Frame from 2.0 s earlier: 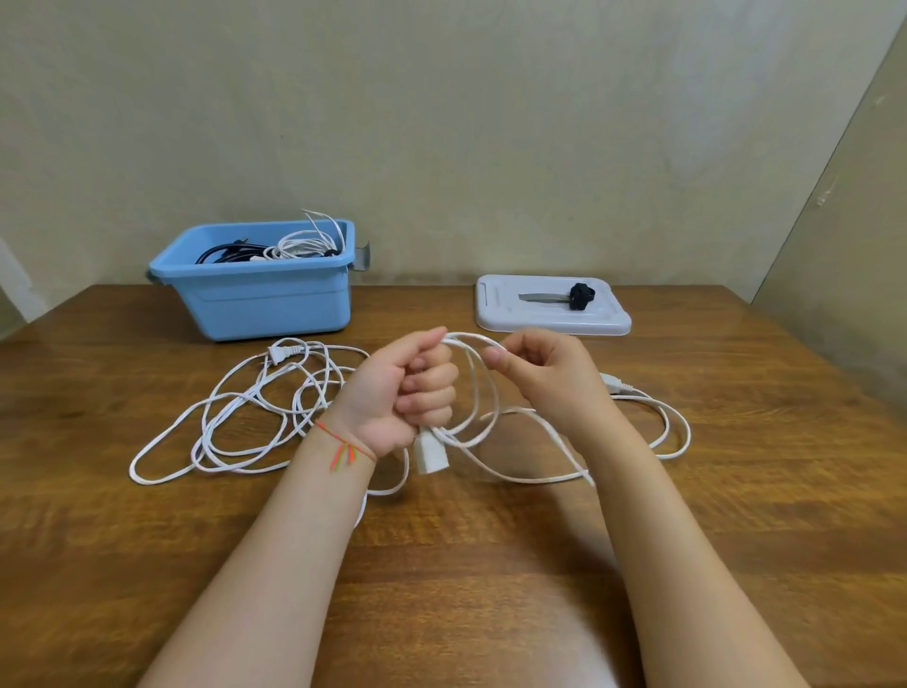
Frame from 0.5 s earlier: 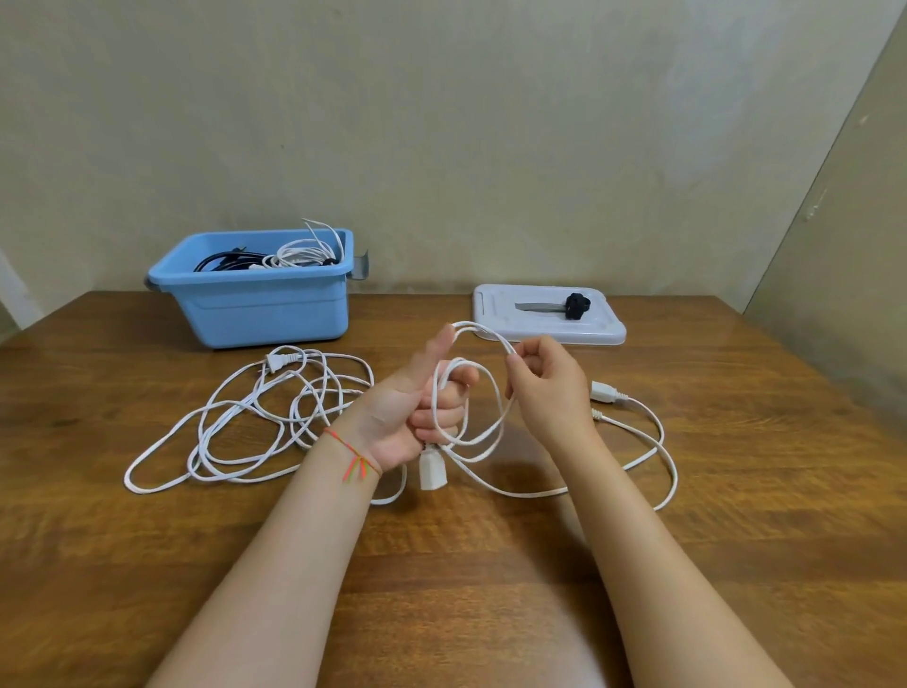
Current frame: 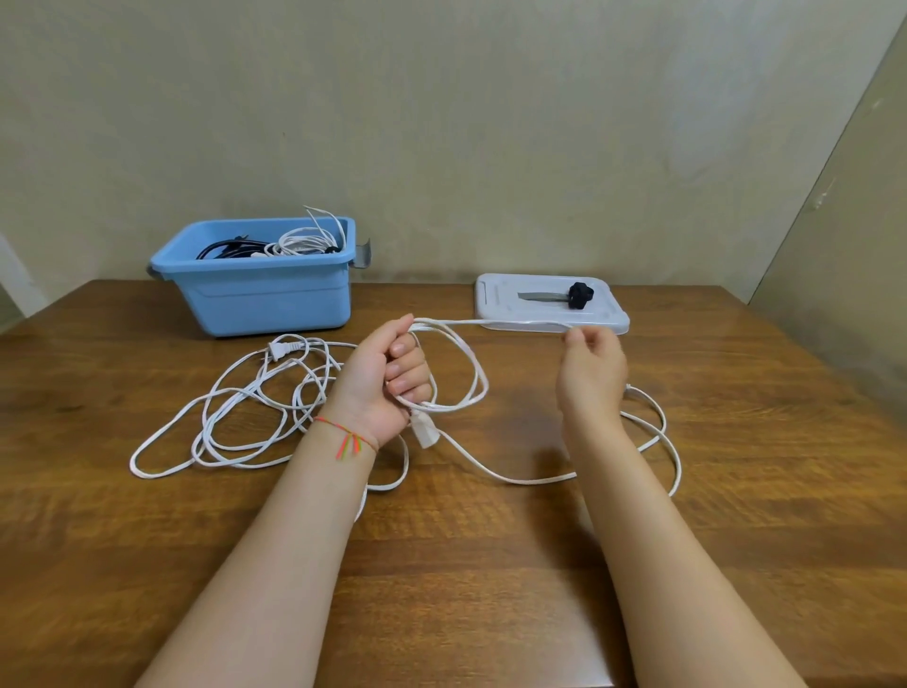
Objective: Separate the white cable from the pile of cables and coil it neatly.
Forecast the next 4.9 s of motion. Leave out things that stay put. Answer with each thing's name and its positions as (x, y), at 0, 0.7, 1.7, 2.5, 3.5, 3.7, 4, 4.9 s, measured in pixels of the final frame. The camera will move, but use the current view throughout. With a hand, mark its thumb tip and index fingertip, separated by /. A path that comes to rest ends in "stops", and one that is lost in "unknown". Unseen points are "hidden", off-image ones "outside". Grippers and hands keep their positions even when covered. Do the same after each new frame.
white extension cable: (446, 369) (447, 393) (467, 392) (437, 366) (473, 380) (470, 412) (400, 359) (465, 395)
left hand: (410, 318)/(392, 353) (437, 335)/(401, 374) (453, 332)/(436, 370) (394, 318)/(394, 349) (486, 346)/(437, 395) (492, 370)/(455, 401) (355, 317)/(351, 349) (469, 331)/(452, 384)
right hand: (577, 332)/(564, 332) (471, 344)/(475, 373) (495, 311)/(501, 373) (480, 358)/(479, 382) (478, 335)/(487, 374) (508, 324)/(519, 373) (497, 358)/(498, 369) (471, 337)/(514, 359)

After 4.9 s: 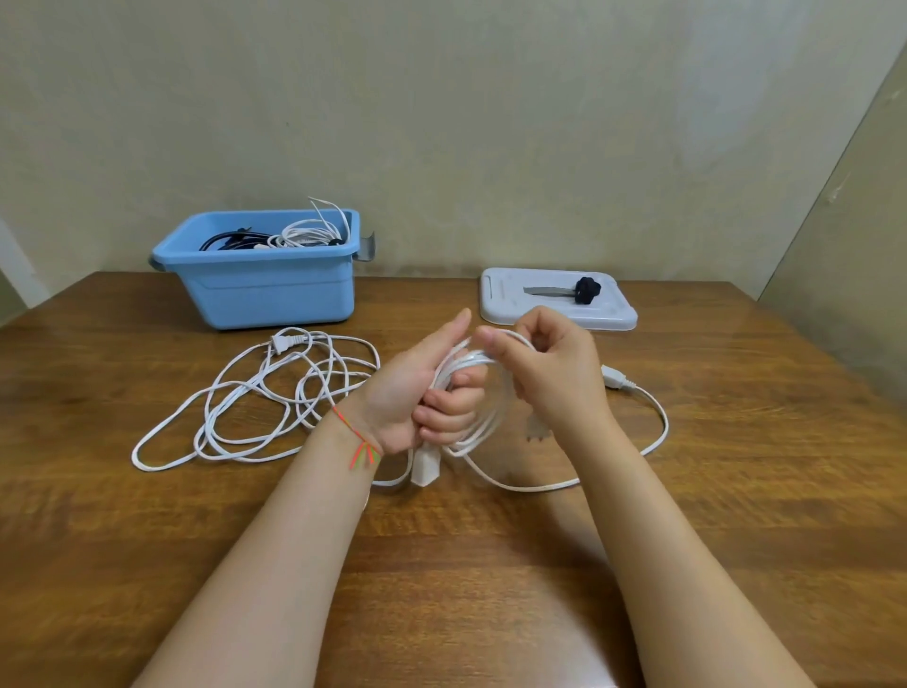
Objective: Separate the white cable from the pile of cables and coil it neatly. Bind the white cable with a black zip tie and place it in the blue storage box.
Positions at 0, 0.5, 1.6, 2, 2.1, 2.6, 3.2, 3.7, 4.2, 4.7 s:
white extension cable: (471, 390) (465, 383) (517, 347) (519, 350) (517, 349) (515, 351) (497, 402) (479, 363) (492, 351) (490, 345)
black strap tie: (590, 289) (590, 289) (576, 281) (578, 283) (578, 284) (576, 278) (511, 368) (528, 295) (518, 303) (518, 303)
black strap tie: (582, 292) (582, 292) (570, 283) (539, 284) (539, 284) (539, 284) (539, 284) (539, 284) (532, 285) (520, 274)
left hand: (475, 324)/(457, 379) (443, 325)/(455, 354) (507, 316)/(513, 332) (509, 321)/(514, 334) (508, 320)/(513, 331) (505, 322)/(512, 335) (495, 325)/(492, 352) (495, 335)/(483, 341) (494, 317)/(495, 336) (479, 302)/(485, 321)
right hand: (477, 331)/(521, 353) (480, 330)/(463, 356) (578, 292)/(572, 297) (571, 285)/(570, 281) (585, 297)/(583, 288) (584, 283)/(580, 284) (511, 320)/(499, 324) (545, 288)/(538, 299) (547, 273)/(542, 273) (517, 283)/(524, 289)

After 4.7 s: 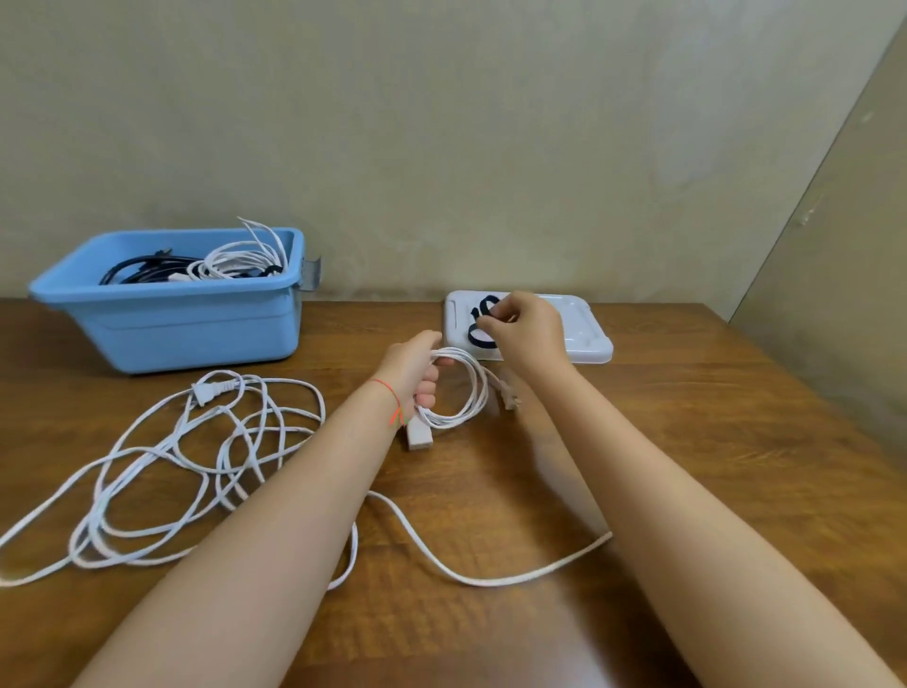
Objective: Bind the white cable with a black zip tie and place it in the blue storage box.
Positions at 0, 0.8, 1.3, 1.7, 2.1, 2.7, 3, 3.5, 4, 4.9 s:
white extension cable: (453, 387) (442, 450) (438, 458) (428, 455) (429, 463) (435, 454) (417, 417) (421, 459) (438, 459) (438, 465)
black strap tie: (486, 306) (480, 386) (492, 413) (487, 465) (500, 422) (484, 454) (428, 432) (430, 406) (464, 405) (482, 394)
left hand: (441, 338)/(447, 360) (427, 409)/(427, 415) (411, 427)/(410, 440) (407, 417)/(408, 431) (404, 416)/(410, 434) (412, 404)/(420, 420) (401, 382)/(415, 399) (414, 387)/(421, 399) (440, 396)/(452, 396) (461, 418)/(462, 414)
right hand: (483, 316)/(491, 323) (486, 388)/(467, 380) (503, 388)/(497, 407) (464, 383)/(483, 434) (524, 395)/(516, 411) (489, 385)/(482, 396) (432, 433)/(400, 417) (455, 430)/(453, 427) (457, 414)/(488, 413) (482, 400)/(488, 373)

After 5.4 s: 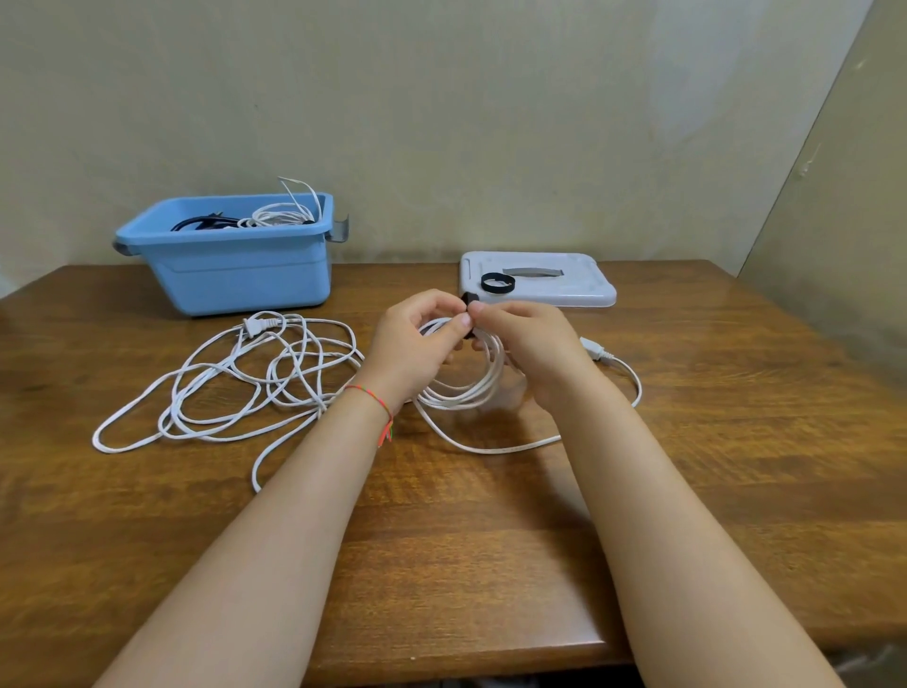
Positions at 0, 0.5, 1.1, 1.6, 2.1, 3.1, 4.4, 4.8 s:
white extension cable: (462, 366) (470, 371) (453, 370) (448, 375) (455, 367) (441, 365) (461, 376) (457, 367)
black strap tie: (471, 305) (482, 308) (463, 319) (453, 346) (455, 329) (436, 333) (465, 339) (455, 321)
left hand: (463, 317)/(469, 316) (473, 331)/(472, 322) (454, 319)/(454, 318) (456, 319)/(454, 317) (458, 314)/(459, 311) (428, 302)/(425, 310) (463, 323)/(463, 321) (445, 322)/(443, 320)
right hand: (469, 304)/(464, 320) (478, 315)/(477, 317) (468, 319)/(452, 307) (464, 322)/(455, 325) (460, 325)/(465, 335) (445, 339)/(441, 333) (476, 304)/(468, 338) (477, 322)/(460, 310)

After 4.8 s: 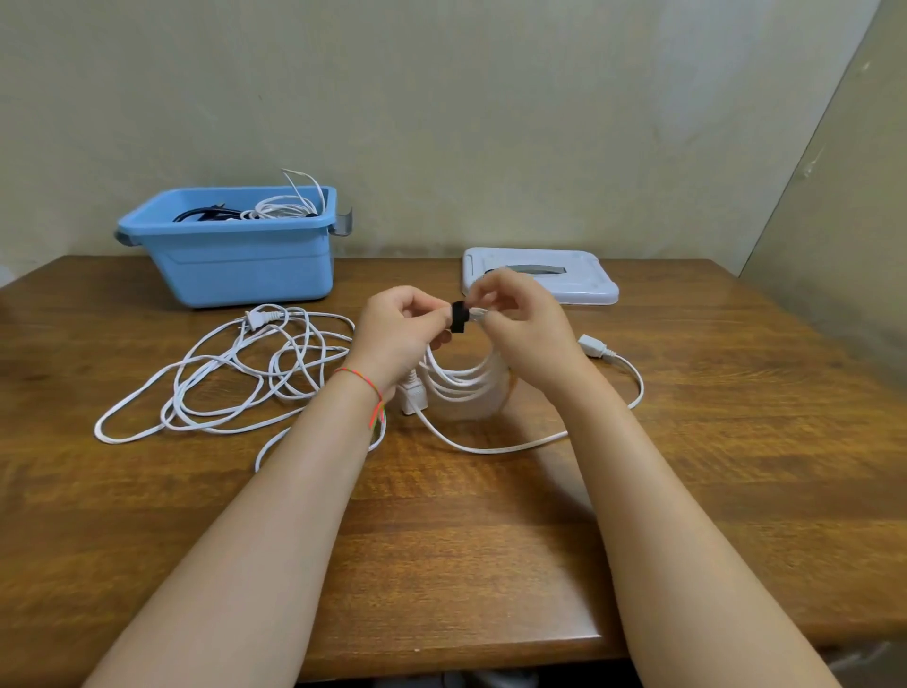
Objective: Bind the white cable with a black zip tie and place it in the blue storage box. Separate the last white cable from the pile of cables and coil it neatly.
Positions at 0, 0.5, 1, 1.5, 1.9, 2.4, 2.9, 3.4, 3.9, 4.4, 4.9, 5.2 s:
white extension cable: (461, 362) (463, 371) (463, 374) (467, 362) (472, 344) (466, 221) (288, 183) (258, 168) (290, 183) (352, 156) (320, 200) (308, 225)
black strap tie: (459, 316) (474, 314) (467, 329) (469, 319) (480, 301) (494, 181) (302, 152) (298, 163) (295, 171) (354, 143) (332, 185) hidden
left hand: (450, 317)/(447, 315) (455, 322)/(453, 321) (456, 323)/(456, 322) (461, 311)/(461, 309) (473, 307)/(472, 299) (446, 235)/(461, 259) (248, 166)/(251, 176) (212, 146)/(216, 131) (242, 139)/(253, 129) (312, 115)/(322, 108) (281, 160)/(295, 157) (277, 193)/(276, 201)
right hand: (482, 317)/(465, 305) (478, 308)/(482, 305) (467, 311)/(461, 315) (468, 303)/(459, 330) (481, 300)/(460, 315) (494, 170)/(472, 193) (300, 146)/(294, 167) (262, 125)/(287, 164) (299, 169)/(293, 187) (368, 142)/(353, 157) (336, 177)/(339, 198) (317, 198)/(324, 194)

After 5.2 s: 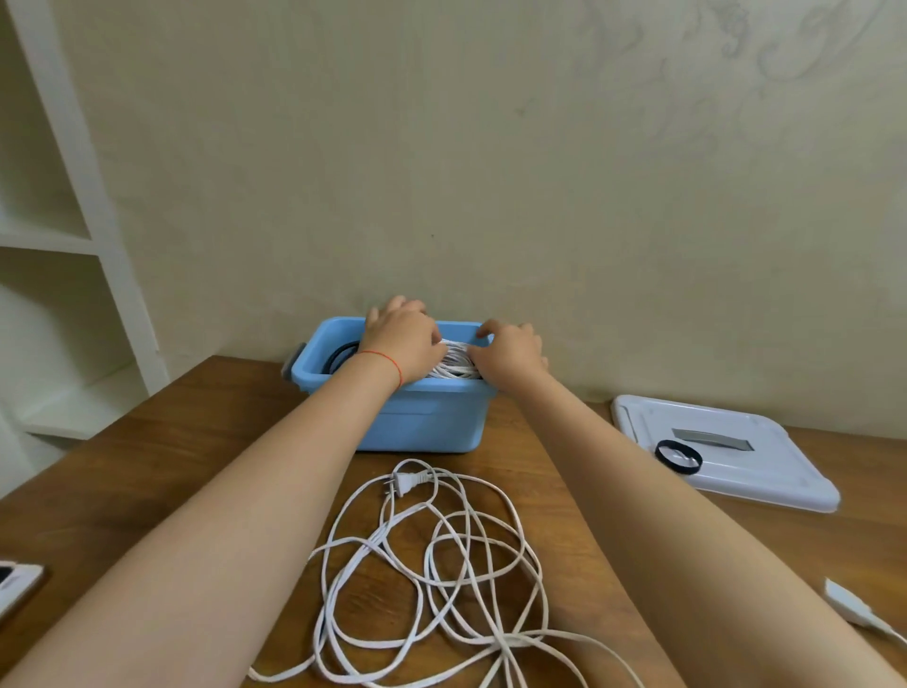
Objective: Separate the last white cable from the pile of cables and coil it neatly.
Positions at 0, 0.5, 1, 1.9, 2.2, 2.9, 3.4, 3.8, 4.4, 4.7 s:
white extension cable: (453, 359) (466, 371) (427, 345) stops
white extension cable: (428, 570) (428, 570) (428, 570) (428, 570) (423, 605) (406, 585) (387, 568) (384, 571) (428, 571) (410, 558)
left hand: (441, 340)/(435, 343) (459, 371)/(443, 382) (483, 381)/(488, 361) (585, 620)/(588, 594) (759, 659)/(761, 611) (646, 614)/(642, 563) (605, 592)/(623, 558) (613, 586)/(601, 545) (634, 624)/(631, 609) (575, 577)/(562, 597)
right hand: (478, 344)/(482, 336) (484, 348)/(487, 353) (528, 406)/(517, 411) (836, 619)/(850, 614) (905, 667)/(851, 639) outside (679, 636)/(692, 624) (610, 656)/(644, 657) (671, 598)/(690, 640) (663, 609)/(711, 655)

